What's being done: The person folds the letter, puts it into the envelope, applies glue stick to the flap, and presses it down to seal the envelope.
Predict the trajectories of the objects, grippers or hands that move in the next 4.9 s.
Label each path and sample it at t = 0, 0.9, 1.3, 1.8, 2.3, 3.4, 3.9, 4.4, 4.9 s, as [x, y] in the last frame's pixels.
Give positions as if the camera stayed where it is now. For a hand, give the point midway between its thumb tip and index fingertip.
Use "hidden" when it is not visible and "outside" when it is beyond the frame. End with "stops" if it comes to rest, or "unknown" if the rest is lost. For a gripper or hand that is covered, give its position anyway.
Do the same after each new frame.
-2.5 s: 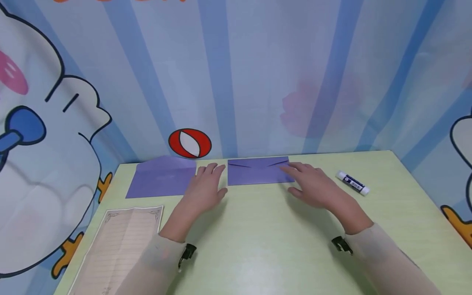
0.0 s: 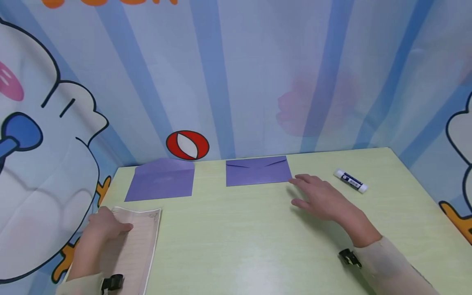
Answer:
beige lined letter paper: [117, 253] [177, 227] [216, 211] [246, 202] [257, 195] [256, 182] [258, 185] [259, 191] [264, 209]
left hand: [127, 214] [167, 181] [198, 171] [224, 166] [232, 167] [226, 168] [232, 178] [231, 181] [238, 192]
right hand: [286, 187] [283, 184] [279, 180] [269, 180] [277, 177] [275, 174] [278, 172] [280, 173] [276, 178]

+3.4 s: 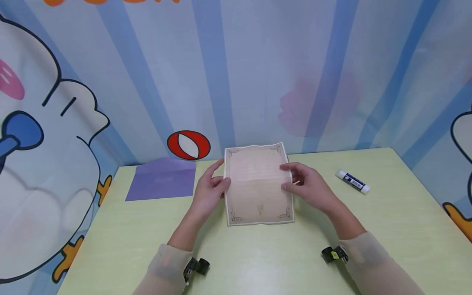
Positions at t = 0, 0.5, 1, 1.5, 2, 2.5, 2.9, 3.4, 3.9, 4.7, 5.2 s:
beige lined letter paper: [258, 183] [260, 185] [261, 191] [266, 209] [263, 231] [260, 202] [256, 189] [258, 185] [261, 198] [261, 195] [259, 192]
left hand: [228, 168] [234, 178] [232, 181] [239, 193] [252, 207] [242, 192] [238, 184] [237, 181] [236, 181] [240, 183] [240, 184]
right hand: [277, 174] [280, 172] [282, 173] [278, 178] [267, 190] [277, 173] [271, 182] [273, 178] stops

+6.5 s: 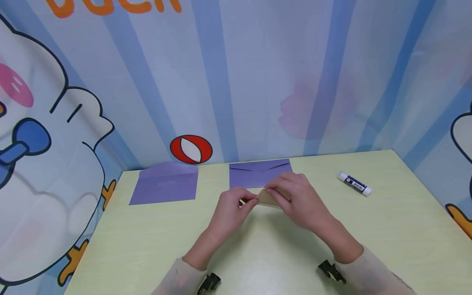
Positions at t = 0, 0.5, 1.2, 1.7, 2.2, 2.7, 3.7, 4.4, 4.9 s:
beige lined letter paper: [266, 198] [266, 198] [261, 199] [258, 190] [260, 198] [257, 197] [259, 194] [261, 193] [268, 185]
left hand: [256, 197] [257, 197] [250, 190] [238, 184] [247, 195] [247, 192] [243, 186] [242, 185] [228, 177]
right hand: [264, 189] [263, 190] [266, 189] [277, 179] [268, 189] [264, 186] [268, 182] [270, 184] [277, 179]

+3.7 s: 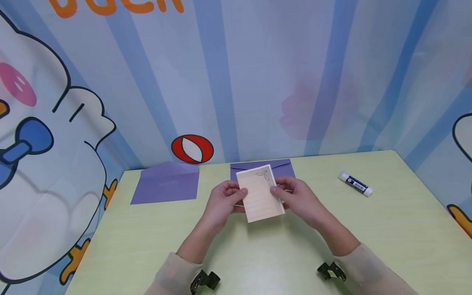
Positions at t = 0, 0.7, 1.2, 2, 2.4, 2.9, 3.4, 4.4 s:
beige lined letter paper: [260, 193] [263, 193] [269, 185] [285, 184] stops
purple envelope with open flap: [167, 184] [167, 184] [167, 184] [167, 184] [168, 183] [175, 190] [193, 203] [190, 203]
left hand: [244, 186] [243, 185] [229, 176] [175, 174] [164, 184] [171, 189] [185, 196] [169, 197]
right hand: [269, 182] [272, 184] [278, 179] [292, 177] stops

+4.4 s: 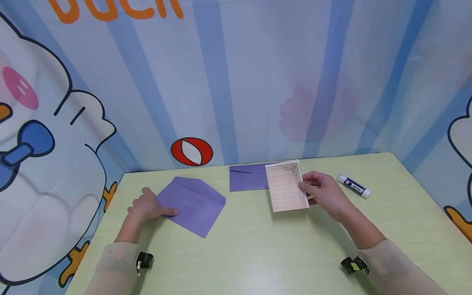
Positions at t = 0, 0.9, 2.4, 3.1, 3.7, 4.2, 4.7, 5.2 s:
beige lined letter paper: [286, 186] [281, 183] [270, 183] [270, 185] [272, 178] hidden hidden hidden
purple envelope with open flap: [189, 205] [189, 191] [248, 194] [252, 193] [256, 184] [259, 183] [262, 187] [259, 187]
left hand: [168, 199] [170, 177] [226, 172] [231, 172] [236, 177] [236, 177] [239, 179] [239, 180]
right hand: [293, 180] [289, 177] [278, 179] [272, 179] [272, 177] [268, 181] stops

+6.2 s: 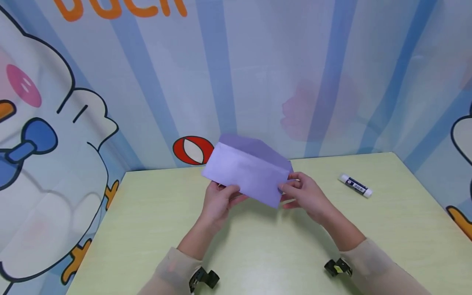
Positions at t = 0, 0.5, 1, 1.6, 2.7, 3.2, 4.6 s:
purple envelope with open flap: [249, 170] [256, 176] [260, 193] [265, 208] [267, 215] stops
left hand: [236, 179] [227, 179] [224, 188] [230, 205] [231, 213] [230, 215] [230, 182]
right hand: [278, 179] [284, 182] [289, 188] [295, 201] [296, 210] [297, 209] [341, 181]

